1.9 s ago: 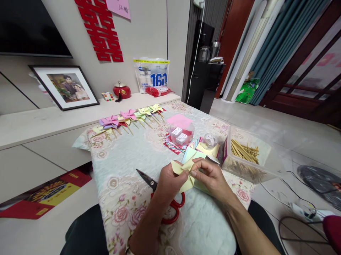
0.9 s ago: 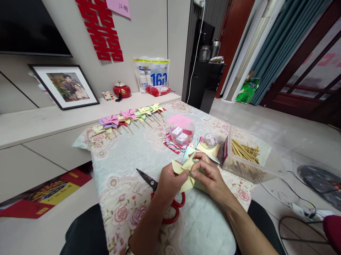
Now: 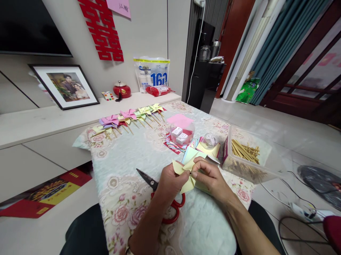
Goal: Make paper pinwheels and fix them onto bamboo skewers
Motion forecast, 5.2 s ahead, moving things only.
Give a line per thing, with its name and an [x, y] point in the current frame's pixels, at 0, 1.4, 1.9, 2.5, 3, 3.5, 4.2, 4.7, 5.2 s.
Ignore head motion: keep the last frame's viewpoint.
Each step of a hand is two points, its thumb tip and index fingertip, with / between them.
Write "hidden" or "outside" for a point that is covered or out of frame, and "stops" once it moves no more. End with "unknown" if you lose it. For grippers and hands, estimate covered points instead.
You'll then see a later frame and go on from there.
left hand: [192, 173]/[187, 172] [189, 171]/[185, 171] [189, 171]/[184, 172] [189, 171]/[185, 172] [192, 172]/[190, 170] [191, 169]/[190, 168] [188, 166]/[186, 163] [190, 167]/[189, 164] [190, 167]/[189, 164]
right hand: [192, 172]/[195, 177] [190, 170]/[193, 171] [191, 171]/[192, 173] [191, 170]/[192, 172] [192, 170]/[193, 162] [192, 170]/[192, 153] [194, 166]/[191, 161] [197, 165]/[190, 161] [198, 166]/[191, 162]

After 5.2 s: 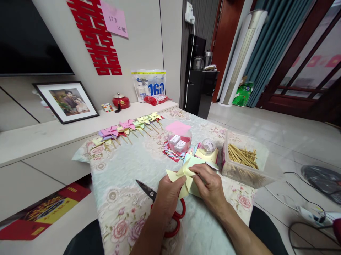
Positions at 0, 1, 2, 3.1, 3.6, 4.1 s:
yellow paper pinwheel: [185, 174] [185, 174] [185, 174] [179, 171] stops
left hand: [188, 175]/[187, 172] [189, 175]/[187, 172] [185, 177]/[185, 173] [183, 171]/[183, 167] stops
right hand: [196, 173]/[189, 170] [197, 175]/[188, 172] [195, 172]/[194, 169] [194, 174]/[194, 181] [187, 177]/[188, 183] [186, 177]/[188, 184]

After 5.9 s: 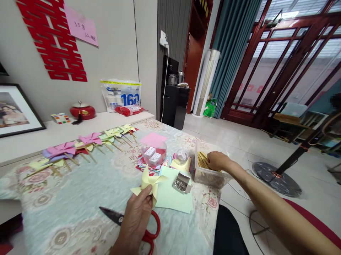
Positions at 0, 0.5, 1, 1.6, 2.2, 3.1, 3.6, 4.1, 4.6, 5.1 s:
yellow paper pinwheel: [149, 184] [149, 184] [147, 185] [138, 186] [157, 189] [163, 205] [149, 234] [151, 242] [170, 204] [170, 199]
bamboo skewer: hidden hidden [203, 143] hidden hidden [150, 209] [151, 185] [146, 193] [157, 187] [162, 188]
left hand: [155, 185]/[149, 184] [154, 186]/[151, 179] [150, 186]/[148, 185] [142, 183]/[142, 177] [160, 188]/[158, 187] [132, 181]/[144, 181] [132, 184]/[138, 183] [149, 183]/[149, 179] [158, 188]/[160, 181] [161, 191]/[165, 184]
right hand: [207, 164]/[209, 162] [210, 162]/[212, 158] [214, 156]/[210, 157] [160, 202]/[158, 203] [160, 190]/[162, 189] [169, 205]/[167, 201] [156, 227]/[153, 232] [158, 234]/[155, 241] [175, 200]/[167, 206] [175, 195]/[167, 196]

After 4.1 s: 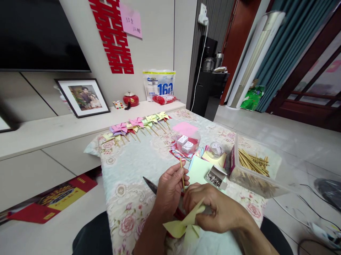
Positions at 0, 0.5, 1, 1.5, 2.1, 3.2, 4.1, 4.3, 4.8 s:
yellow paper pinwheel: [189, 224] [211, 197] [211, 192] [213, 190] stops
bamboo skewer: [183, 177] [193, 175] [199, 177] [203, 177] [204, 181] stops
left hand: [186, 169]/[185, 165] [196, 176]/[197, 170] [198, 180]/[201, 174] [204, 184]/[204, 176] [204, 187]/[204, 177] [202, 188]/[206, 180] stops
right hand: [195, 219]/[193, 225] [217, 194]/[208, 197] [217, 189]/[208, 188] [218, 185]/[208, 184] [216, 182]/[209, 183] [216, 186]/[210, 187] stops

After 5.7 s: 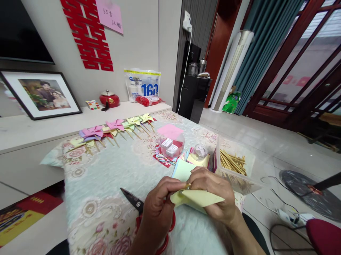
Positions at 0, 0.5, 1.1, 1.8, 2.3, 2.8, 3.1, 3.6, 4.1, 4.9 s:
yellow paper pinwheel: [196, 198] [195, 199] [195, 201] [194, 200] [190, 197] [185, 191] [185, 185] [184, 177] [184, 179] [172, 175]
bamboo skewer: [187, 187] [185, 187] [187, 188] [188, 190] hidden hidden hidden [183, 205] [182, 207] [176, 204]
left hand: [178, 193]/[188, 190] [175, 193]/[187, 191] [176, 194]/[188, 194] [177, 195]/[189, 195] [180, 193]/[188, 197] [187, 197]/[187, 189] [190, 187]/[185, 186] [190, 177]/[188, 178] [190, 180]/[185, 184] [178, 175]/[176, 177]
right hand: [198, 191]/[191, 196] [196, 194]/[188, 194] [194, 196]/[191, 196] [198, 196]/[193, 196] [199, 193]/[192, 190] [190, 189]/[186, 182] [190, 186]/[186, 171] [197, 173]/[191, 165] [194, 174]/[186, 173] [186, 178]/[188, 185]

